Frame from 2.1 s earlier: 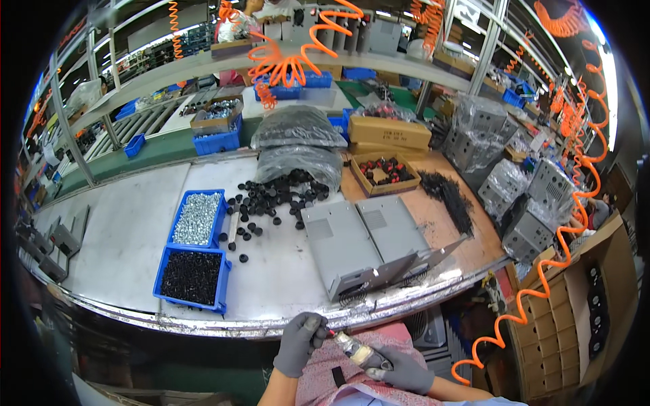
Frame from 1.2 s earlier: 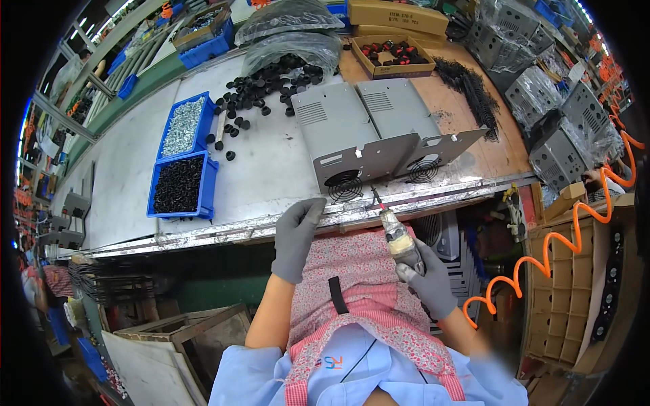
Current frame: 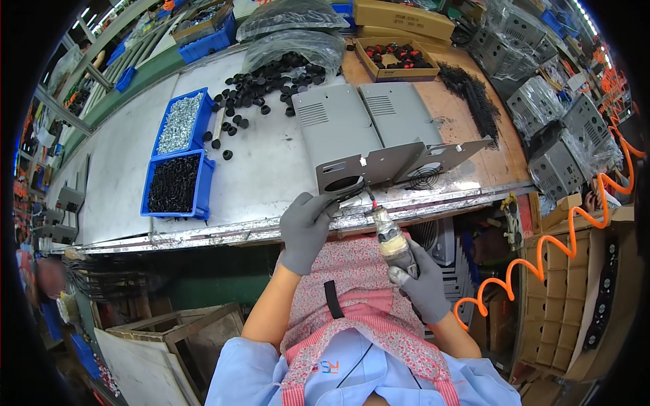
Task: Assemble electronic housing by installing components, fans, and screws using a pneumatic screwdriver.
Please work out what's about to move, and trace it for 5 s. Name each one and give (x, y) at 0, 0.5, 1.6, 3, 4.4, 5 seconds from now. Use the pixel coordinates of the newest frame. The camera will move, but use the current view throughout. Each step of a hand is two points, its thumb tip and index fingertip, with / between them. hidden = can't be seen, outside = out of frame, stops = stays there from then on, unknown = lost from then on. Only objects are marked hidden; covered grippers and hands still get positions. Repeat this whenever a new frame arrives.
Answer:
pneumatic screwdriver: (393, 246) (394, 235) (409, 248) (398, 241) (354, 264) (357, 261)
gray metal housing with fan: (344, 137) (345, 137) (335, 150) (347, 143) stops
left hand: (335, 207)/(333, 197) (329, 158)/(329, 157) (361, 181)/(365, 181) (302, 160)/(311, 155) (301, 209)/(307, 196) (306, 212)/(313, 206)
right hand: (391, 272)/(403, 242) (393, 264)/(402, 234) (407, 265)/(419, 232) (406, 250)/(403, 225) (364, 278)/(360, 243) (363, 281)/(366, 238)

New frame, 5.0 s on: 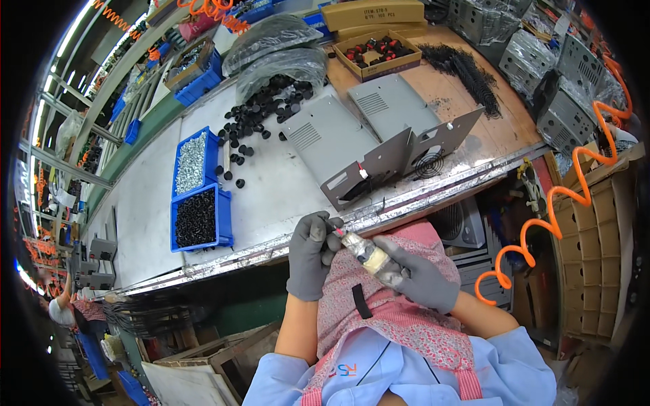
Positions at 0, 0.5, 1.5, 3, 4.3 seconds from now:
pneumatic screwdriver: (375, 260) (370, 228) (390, 255) (380, 263) (377, 268)
left hand: (317, 222)/(325, 215) (346, 213)/(338, 183) (352, 211)/(345, 190) (284, 203)/(304, 196) (312, 227)/(329, 215)
right hand: (383, 278)/(381, 236) (390, 241)/(376, 209) (390, 279)/(389, 253) (389, 279)/(387, 272) (383, 286)/(383, 277)

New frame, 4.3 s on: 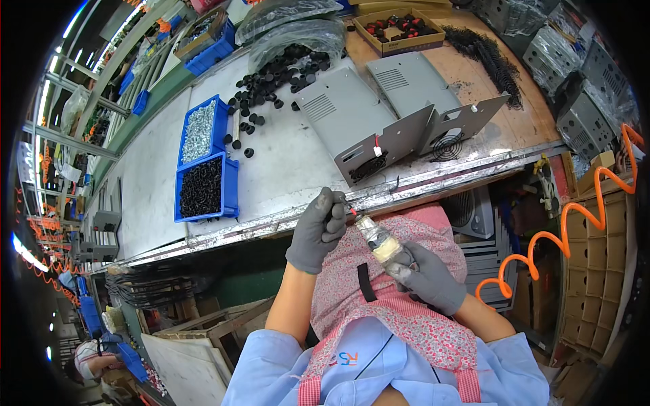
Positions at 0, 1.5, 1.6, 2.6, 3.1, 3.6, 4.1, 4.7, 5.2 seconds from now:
pneumatic screwdriver: (386, 249) (384, 248) (384, 248) (387, 238) (390, 239) (386, 244) (381, 249) (416, 229) (413, 218)
left hand: (322, 201)/(340, 190) (328, 188)/(344, 197) (329, 187)/(345, 196) (337, 169)/(349, 180) (321, 174)/(338, 171) (324, 196)/(338, 187) (331, 191)/(346, 198) (345, 181)/(335, 170) (366, 187)/(362, 168)
right hand: (391, 269)/(392, 259) (390, 270)/(391, 261) (390, 270)/(391, 261) (389, 256)/(394, 225) (392, 257)/(397, 225) (391, 267)/(394, 227) (386, 272)/(388, 231) (417, 247)/(422, 214) (418, 231)/(415, 207)

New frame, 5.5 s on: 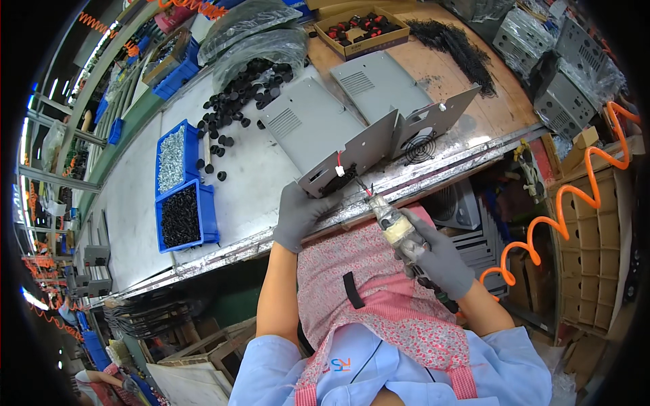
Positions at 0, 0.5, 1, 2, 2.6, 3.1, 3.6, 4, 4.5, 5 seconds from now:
pneumatic screwdriver: (398, 230) (398, 224) (400, 232) (404, 241) (411, 236) (435, 223) (451, 196) (456, 198) (459, 192) (474, 191)
gray metal housing with fan: (324, 135) (324, 137) (310, 133) (283, 142) stops
round wire fan grille: (340, 179) (339, 181) (314, 177) (261, 189) stops
left hand: (341, 202)/(333, 177) (340, 200)/(334, 177) (316, 193)/(306, 180) (348, 181)/(356, 177) (363, 163)/(372, 178) (384, 163)/(395, 167) (400, 173)/(391, 169) (407, 165)/(401, 161) (380, 131)/(379, 134) (424, 130)/(424, 133)
right hand: (405, 245)/(401, 211) (405, 232)/(398, 208) (417, 239)/(398, 219) (414, 261)/(409, 222) (419, 254)/(414, 218) (442, 240)/(438, 208) (457, 210)/(455, 185) (461, 215)/(461, 184) (463, 210)/(465, 177) (480, 209)/(478, 176)

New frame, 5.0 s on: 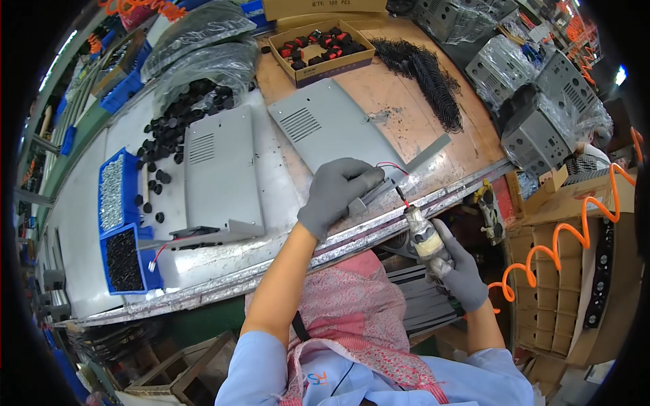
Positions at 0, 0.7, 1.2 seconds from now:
left hand: (377, 179)/(377, 179) (380, 183)/(382, 181) (363, 178)/(370, 169)
right hand: (433, 264)/(434, 225) (446, 261)/(436, 232) (447, 251)/(428, 220)

